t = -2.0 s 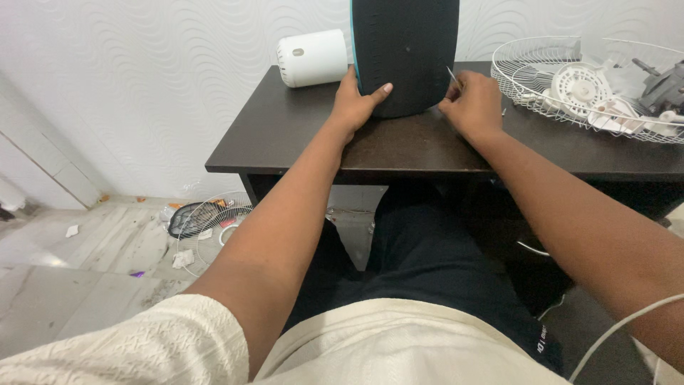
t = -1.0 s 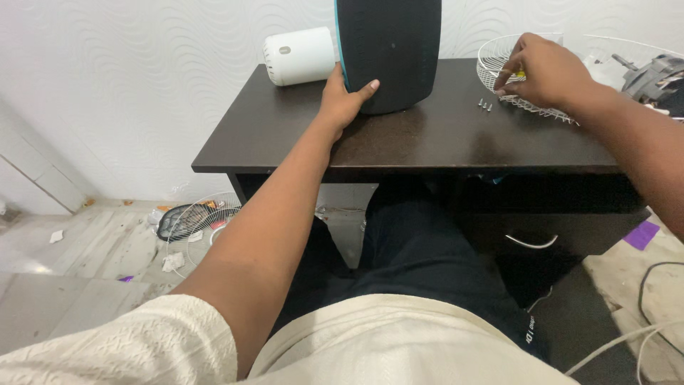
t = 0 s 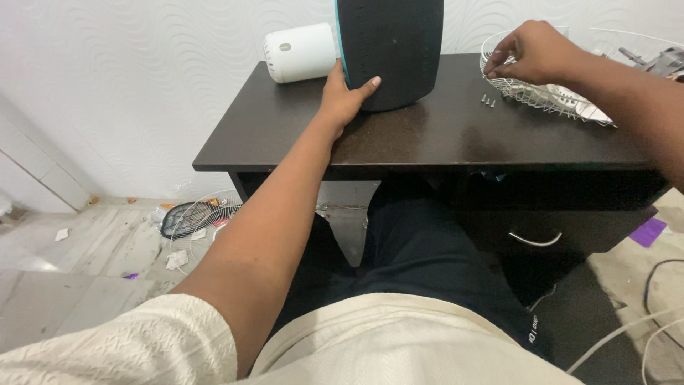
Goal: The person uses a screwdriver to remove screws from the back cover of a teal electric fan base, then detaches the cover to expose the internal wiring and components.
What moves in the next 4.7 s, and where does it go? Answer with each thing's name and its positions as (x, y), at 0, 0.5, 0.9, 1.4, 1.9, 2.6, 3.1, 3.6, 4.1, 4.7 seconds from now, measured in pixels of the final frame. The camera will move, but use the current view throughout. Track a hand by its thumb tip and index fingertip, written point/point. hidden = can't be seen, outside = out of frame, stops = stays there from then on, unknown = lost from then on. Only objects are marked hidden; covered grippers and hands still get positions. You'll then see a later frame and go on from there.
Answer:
teal fan base: (340, 37) (340, 40) (340, 41) (342, 41) (353, 32) (328, 36) (316, 52) (323, 65) (350, 5) (389, 4)
black base cover: (391, 44) (391, 46) (391, 45) (392, 46) (405, 50) (377, 36) (356, 20) (375, 25) (405, 38) (410, 44)
yellow-handled screwdriver: (494, 76) (477, 73) (475, 74) (477, 73) (465, 67) (441, 55) (450, 76) (445, 44) outside outside
left hand: (378, 81)/(355, 58) (377, 81)/(352, 58) (377, 82)/(351, 61) (378, 82)/(353, 59) (378, 85)/(345, 47) (369, 71)/(346, 61) (366, 56)/(334, 47) (386, 71)/(356, 63) (365, 79)/(336, 49) (377, 57)/(354, 12)
right hand: (492, 76)/(493, 64) (482, 89)/(473, 80) (483, 91)/(472, 82) (483, 84)/(473, 71) (465, 7)/(481, 6) (426, 82)/(435, 59) (431, 83)/(429, 81) (422, 38)/(426, 47) (461, 6)/outside (435, 20)/outside

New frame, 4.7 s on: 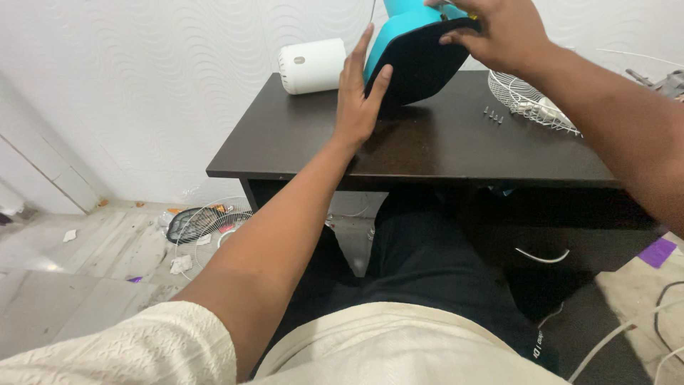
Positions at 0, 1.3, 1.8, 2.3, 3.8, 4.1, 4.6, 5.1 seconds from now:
teal fan base: (402, 24) (425, 12) (413, 18) (409, 39) (419, 72) (419, 81) (414, 63) (397, 36)
black base cover: (421, 62) (428, 59) (423, 64) (413, 73) (410, 112) (413, 131) (416, 131) (431, 111)
yellow-handled screwdriver: (470, 15) outside (457, 8) (452, 31) (448, 111) (443, 136) (430, 161) (474, 129)
left hand: (389, 73)/(368, 31) (406, 19)/(411, 4) (413, 25)/(411, 11) (417, 42)/(407, 23) (427, 19)/(409, 37) (425, 28)/(409, 39) (400, 15)/(394, 30) outside/(388, 7)
right hand: (446, 40)/(444, 9) (489, 6)/(498, 1) (459, 20)/(459, 12) (458, 37)/(456, 32) (451, 115)/(450, 106) (452, 143)/(446, 129) (419, 198)/(435, 163) (476, 129)/(484, 124)

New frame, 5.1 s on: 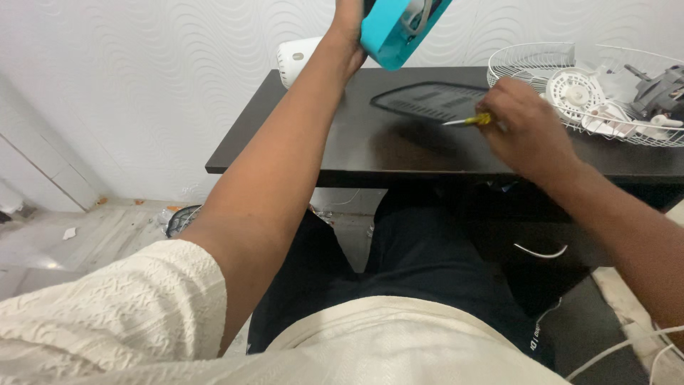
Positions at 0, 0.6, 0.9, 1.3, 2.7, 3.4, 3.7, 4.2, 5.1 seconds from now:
teal fan base: (400, 27) (410, 39) (421, 55) (430, 64) (426, 68) (419, 65) (423, 65) (423, 69) (417, 64)
black base cover: (433, 102) (553, 40) (549, 49) (549, 60) (555, 70) stops
yellow-handled screwdriver: (476, 120) (584, 25) (566, 32) (565, 48) (485, 86) (452, 73) (433, 99) (432, 102) (419, 92)
left hand: outside (330, 9)/(388, 7) (341, 34)/(397, 34) (352, 35)/(405, 38) (370, 55)/(399, 68) (401, 89)/(385, 72) (394, 77)/(391, 71) (395, 88)/(389, 72) (386, 92)/(381, 68)
right hand: (478, 121)/(486, 115) (597, 41)/(602, 43) (584, 44)/(589, 44) (573, 77)/(583, 50) (464, 87)/(461, 91) (453, 86)/(452, 74) (427, 97)/(427, 92) (425, 100)/(425, 96) (411, 94)/(415, 90)

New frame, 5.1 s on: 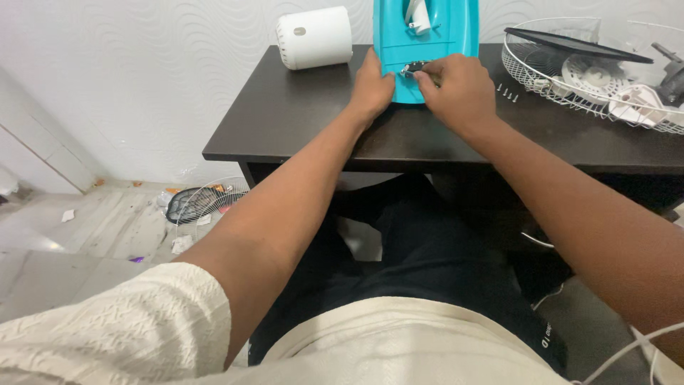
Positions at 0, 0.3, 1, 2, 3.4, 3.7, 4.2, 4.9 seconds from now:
yellow-handled screwdriver: (427, 74) (429, 72) (417, 63) (420, 66) (421, 66) (412, 68) (413, 69) (422, 69)
left hand: (392, 74)/(386, 48) (390, 74)/(383, 47) (385, 74)/(380, 48) (384, 76)/(380, 49) (385, 53)/(386, 53) (385, 53)/(387, 53) (384, 55)/(384, 54) (392, 85)/(392, 62)
right hand: (419, 76)/(424, 71) (423, 79)/(423, 65) (407, 69)/(420, 62) (418, 78)/(413, 64) (414, 74)/(412, 66) (410, 66)/(420, 62) (414, 72)/(421, 65) (420, 80)/(417, 69)

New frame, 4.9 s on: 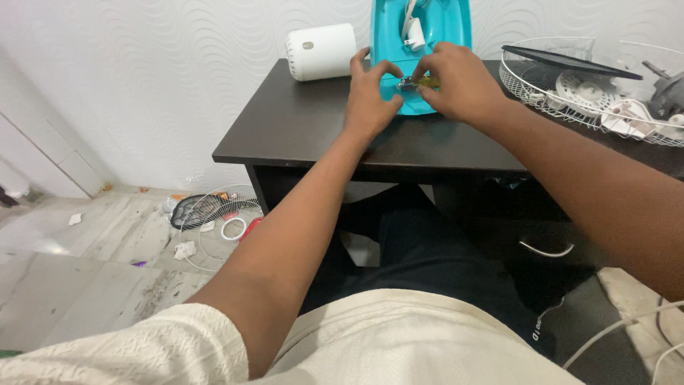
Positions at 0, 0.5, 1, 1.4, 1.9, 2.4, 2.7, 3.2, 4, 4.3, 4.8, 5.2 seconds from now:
black base cover: (572, 63) (572, 63) (572, 63) (572, 63) (572, 63) (572, 63) (572, 63) (572, 63) (567, 46) (601, 27) (536, 45) (499, 118)
yellow-handled screwdriver: (425, 81) (420, 82) (427, 84) (429, 91) (460, 85) (482, 82) (482, 80) (532, 55) (568, 50) (577, 52) (603, 60) (616, 108)
left hand: (397, 96)/(396, 75) (400, 92)/(399, 81) (401, 91)/(402, 82) (400, 90)/(399, 82) (410, 75)/(407, 70) (443, 82)/(443, 84) (443, 83)/(441, 90) (449, 106)/(445, 103) (417, 113)/(416, 114) (404, 109)/(401, 109) (402, 44)/(436, 82) (437, 100)/(435, 105)
right hand: (423, 92)/(420, 81) (420, 84)/(425, 77) (428, 94)/(424, 81) (427, 102)/(425, 86) (442, 95)/(446, 91) (445, 93)/(448, 82) (445, 90)/(445, 84) (524, 70)/(531, 66) (592, 47)/(603, 52) (607, 38)/(610, 32) (571, 63)/(573, 37) (557, 139)/(555, 130)

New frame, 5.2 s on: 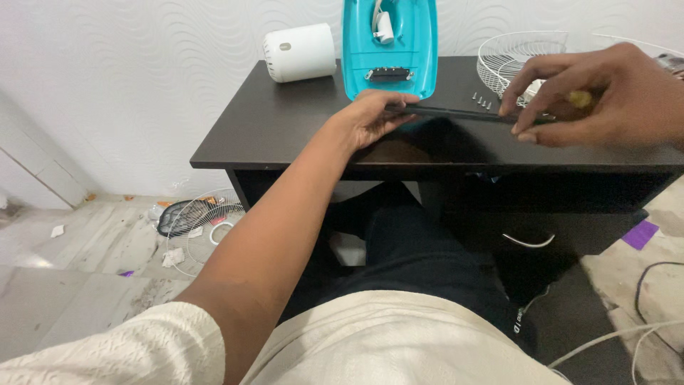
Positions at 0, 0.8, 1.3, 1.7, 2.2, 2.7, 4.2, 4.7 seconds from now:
black base cover: (465, 113) (463, 143) stops
yellow-handled screwdriver: (578, 98) (444, 89) (420, 100) (436, 97) (419, 79) (410, 61) stops
bunch of small silver screws: (484, 103) (484, 103) (484, 103) (484, 103) (484, 103) (486, 104) (460, 114) (462, 118)
left hand: (412, 97)/(411, 103) (413, 125)/(405, 118) (413, 125)/(400, 118) (412, 102)/(402, 100) (415, 51)/(411, 58) (405, 72)/(400, 72) stops
right hand: (525, 132)/(523, 122) (431, 115)/(432, 109) (414, 125)/(411, 119) (432, 96)/(419, 101) (461, 84)/(459, 74) (489, 104)/(492, 96) (461, 116)/(460, 111) (474, 112)/(465, 107)

